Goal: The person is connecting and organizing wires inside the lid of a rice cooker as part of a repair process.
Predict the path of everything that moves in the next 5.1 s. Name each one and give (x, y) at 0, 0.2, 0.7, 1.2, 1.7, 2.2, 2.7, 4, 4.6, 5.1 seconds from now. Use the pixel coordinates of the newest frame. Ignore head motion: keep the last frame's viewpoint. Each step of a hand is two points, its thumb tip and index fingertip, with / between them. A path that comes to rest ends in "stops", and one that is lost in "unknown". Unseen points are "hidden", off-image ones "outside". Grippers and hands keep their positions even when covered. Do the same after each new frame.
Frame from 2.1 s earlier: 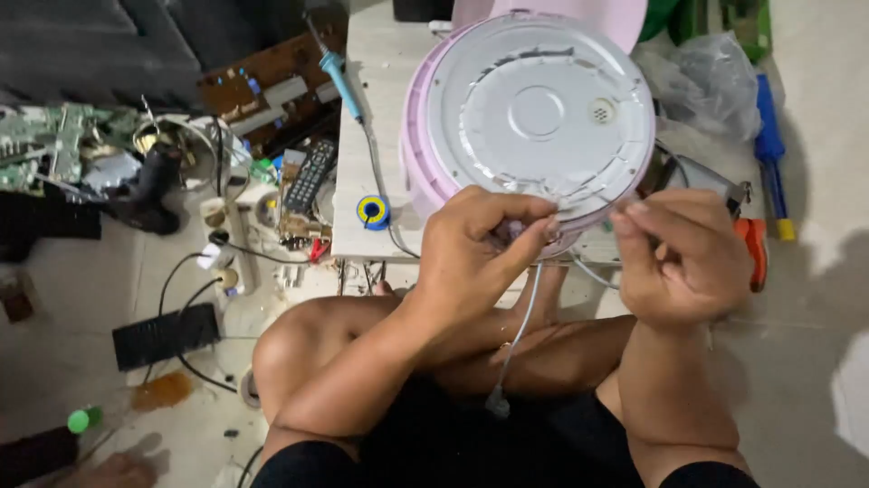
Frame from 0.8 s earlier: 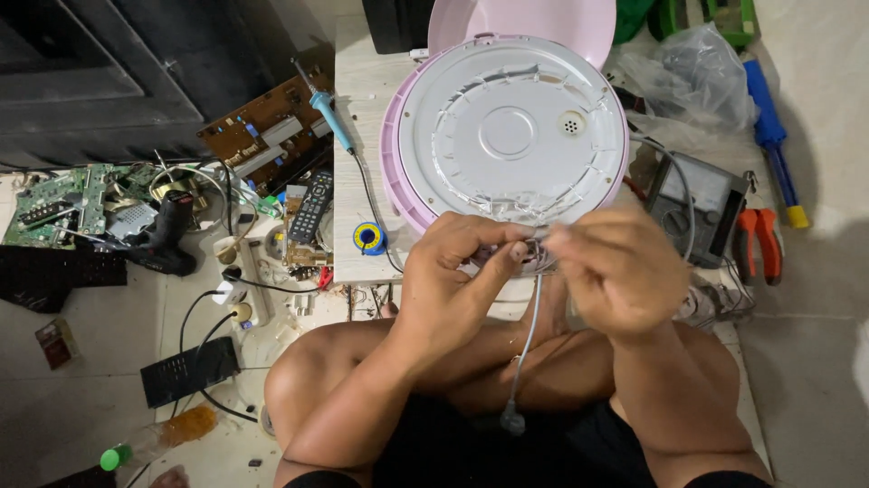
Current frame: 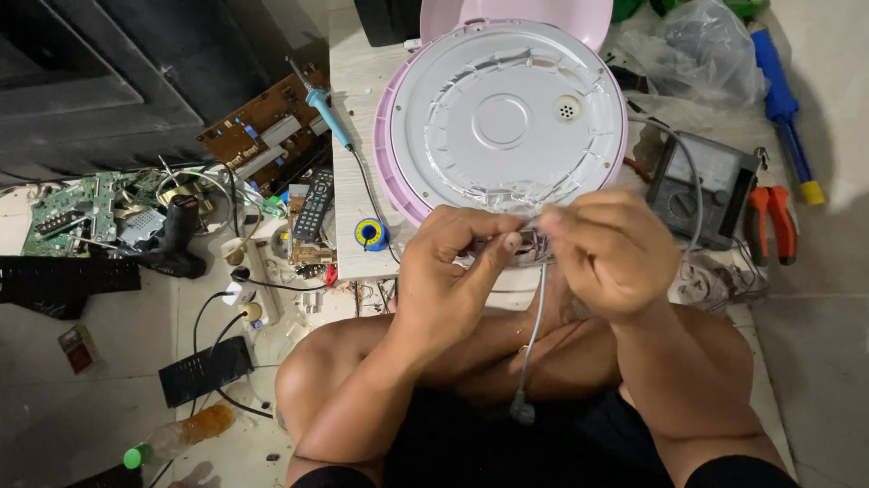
thin red and black cooker wires: (531, 224) (529, 228) (540, 226) (545, 231) (543, 236) (547, 229) (541, 233) (540, 233) (550, 239) (540, 239)
left hand: (517, 237)/(517, 227) (520, 239)/(521, 227) (518, 239)/(519, 228) (525, 245)/(528, 233) (527, 247)/(528, 235) (525, 245)/(526, 232) (529, 245)/(527, 235) (526, 250)/(528, 231) (519, 255)/(527, 241) (522, 259)/(519, 247)
right hand: (558, 215)/(547, 210) (548, 232)/(539, 232) (567, 215)/(565, 211) (569, 218)/(561, 213) (560, 246)/(559, 241) (571, 214)/(569, 215) (555, 239)/(548, 240) (549, 233)/(547, 238) (574, 242)/(582, 248) (557, 238)/(558, 243)

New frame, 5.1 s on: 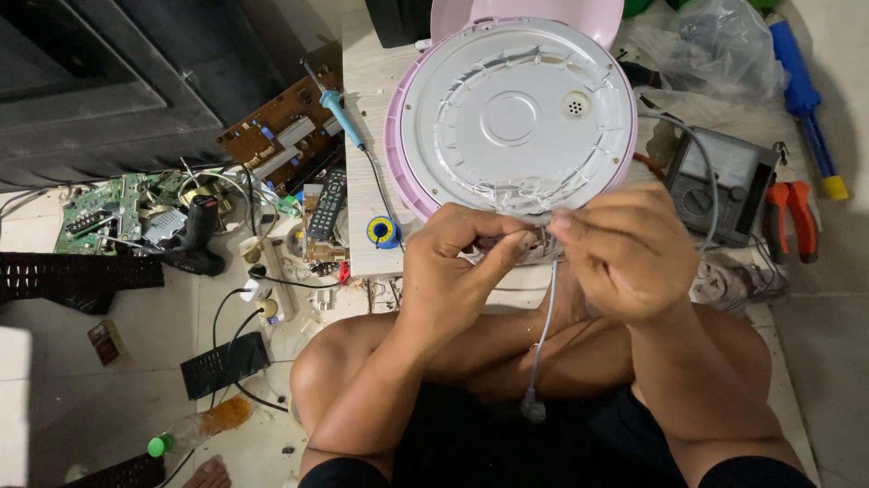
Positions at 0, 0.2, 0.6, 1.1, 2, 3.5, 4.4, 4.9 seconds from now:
thin red and black cooker wires: (542, 222) (540, 226) (540, 226) (546, 228) (544, 223) (539, 229) (524, 220) (477, 225)
left hand: (524, 244)/(521, 232) (520, 248)/(522, 228) (527, 249)/(526, 232) (531, 249)/(531, 237) (520, 238)/(526, 229) (524, 241)/(530, 229) (507, 249)/(505, 230) (462, 233)/(450, 219)
right hand: (560, 222)/(559, 226) (557, 236)/(555, 236) (550, 223)/(555, 236) (570, 231)/(569, 244) (573, 208)/(566, 208) (560, 228)/(550, 229) (613, 184)/(612, 168) (681, 219)/(674, 199)

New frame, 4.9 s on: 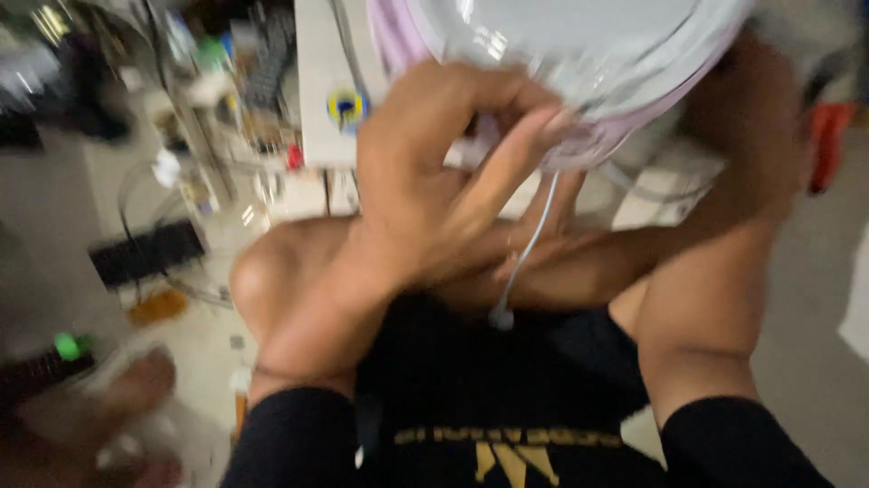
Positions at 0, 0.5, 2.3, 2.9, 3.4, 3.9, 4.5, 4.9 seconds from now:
small red-handled wire cutters: outside outside outside outside outside (825, 29) (775, 7) outside
thin red and black cooker wires: (591, 111) hidden hidden (602, 52) (630, 50) (628, 55) (626, 54) (609, 55)
right hand: (730, 138)/(730, 112) (676, 217)/(693, 187) (644, 102)/(653, 113) (682, 107)/(692, 94) (691, 87)/(693, 85) (678, 47)/(685, 32) (693, 33)/(694, 27) (691, 27)/(700, 25)

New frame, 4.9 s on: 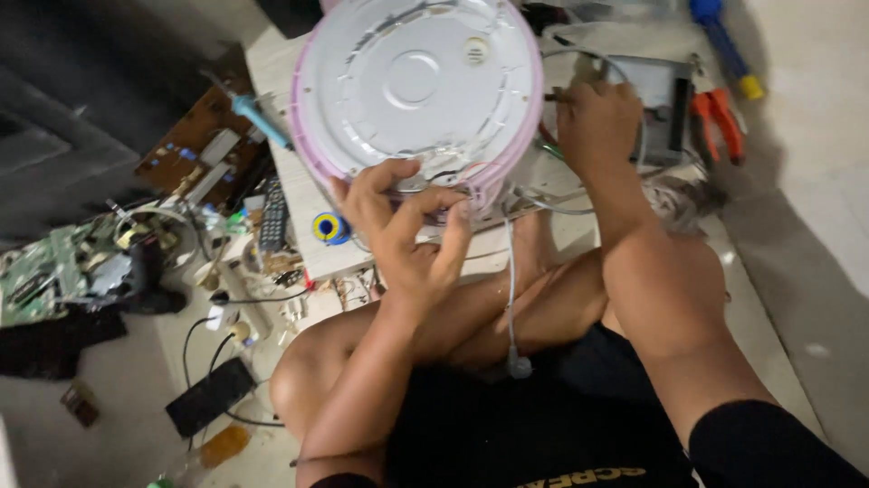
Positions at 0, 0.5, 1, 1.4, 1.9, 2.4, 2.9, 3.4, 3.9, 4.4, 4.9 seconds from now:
small red-handled wire cutters: (554, 98) (586, 92) (637, 83) (566, 214) (515, 197) (508, 191) (515, 189) (521, 187) stops
thin red and black cooker wires: (459, 171) (470, 173) (451, 167) (431, 173) (435, 172) (433, 172) (451, 172) (468, 161) (473, 161) (468, 160) (467, 165)
left hand: (467, 209)/(458, 198) (471, 208)/(464, 198) (455, 208)/(446, 198) (439, 205)/(431, 201) (441, 207)/(432, 200) (443, 203)/(435, 198) (458, 203)/(453, 194) (477, 199)/(471, 187) stops
right hand: (562, 105)/(569, 101) (570, 88)/(577, 92) (674, 87)/(648, 96) (579, 213)/(573, 210) (510, 216)/(512, 208) (506, 211)/(510, 211) (579, 182)/(580, 176) (538, 180)/(546, 172) (566, 109)/(573, 91) (564, 87)/(575, 80) (613, 137)/(617, 111)

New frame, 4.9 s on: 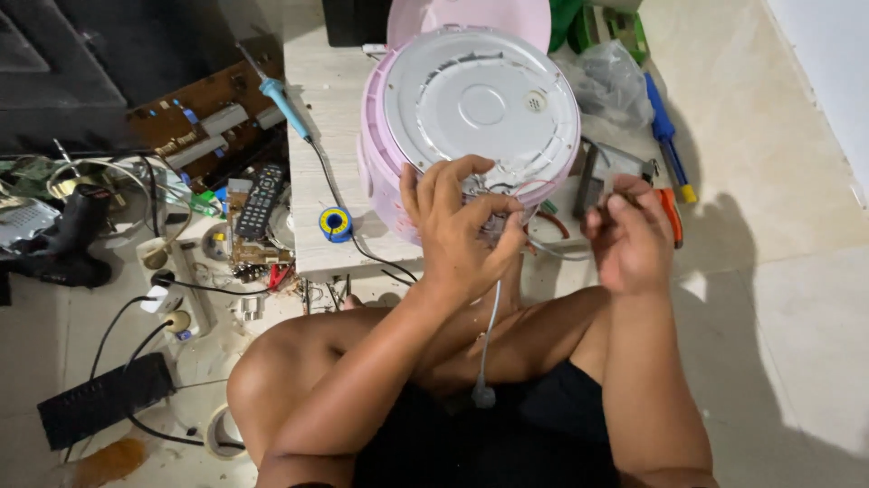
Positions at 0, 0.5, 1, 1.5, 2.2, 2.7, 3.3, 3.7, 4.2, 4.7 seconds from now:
small metal cutter blade: (604, 198) (529, 219) (523, 216) (522, 213) (535, 214) (535, 201) (530, 204) (537, 199) (530, 215) (630, 135)
left hand: (522, 211)/(514, 208) (516, 214)/(507, 210) (513, 212)/(506, 207) (513, 213)/(505, 209) (518, 218)/(510, 212) (520, 222)/(512, 216) (524, 222)/(516, 217) (525, 222)/(518, 218) (528, 222)/(519, 219) (535, 233)/(528, 215)
right hand: (612, 200)/(618, 181) (529, 243)/(533, 226) (530, 216)/(531, 211) (531, 214)/(532, 211) (539, 216)/(546, 212) (542, 210)/(549, 208) (540, 212)/(544, 211) (545, 210)/(550, 209) (541, 220)/(547, 216) (632, 166)/(640, 154)

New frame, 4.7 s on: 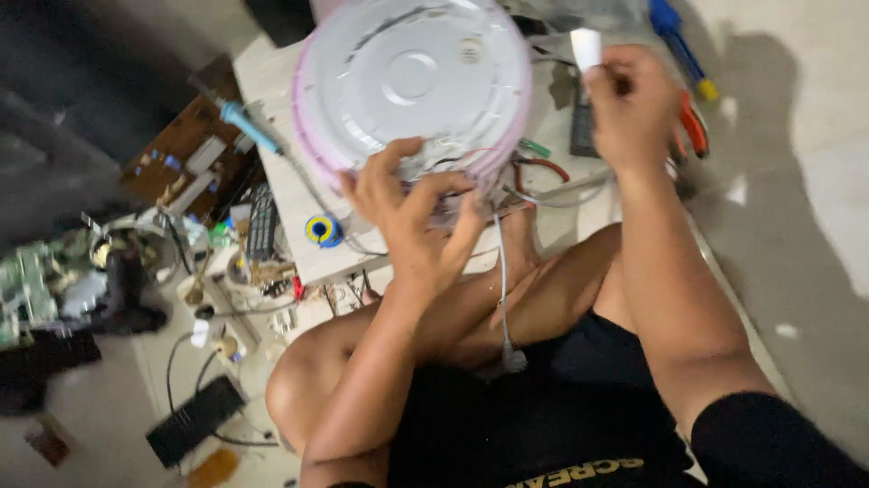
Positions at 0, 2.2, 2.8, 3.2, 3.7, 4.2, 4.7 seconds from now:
small red-handled wire cutters: (535, 171) (535, 171) (535, 171) (535, 171) (535, 171) (536, 159) (570, 193)
bundle of black heat-shrink tubing: hidden (580, 250) (527, 302) (507, 294) (476, 285) (484, 292) (464, 279)
thin red and black cooker wires: (462, 161) hidden (451, 144) (451, 144) (451, 144) (451, 144) hidden
left hand: (480, 202)/(468, 184) (490, 241)/(494, 231) (526, 312)/(513, 282) (509, 290)/(504, 272) (462, 262)/(491, 236) (469, 269)/(489, 243) (439, 251)/(457, 221)
right hand: (598, 85)/(604, 70) (577, 270)/(572, 236) (514, 324)/(534, 304) (532, 272)/(521, 262) (555, 157)/(552, 147) (583, 145)/(580, 140) (595, 171)/(591, 159)

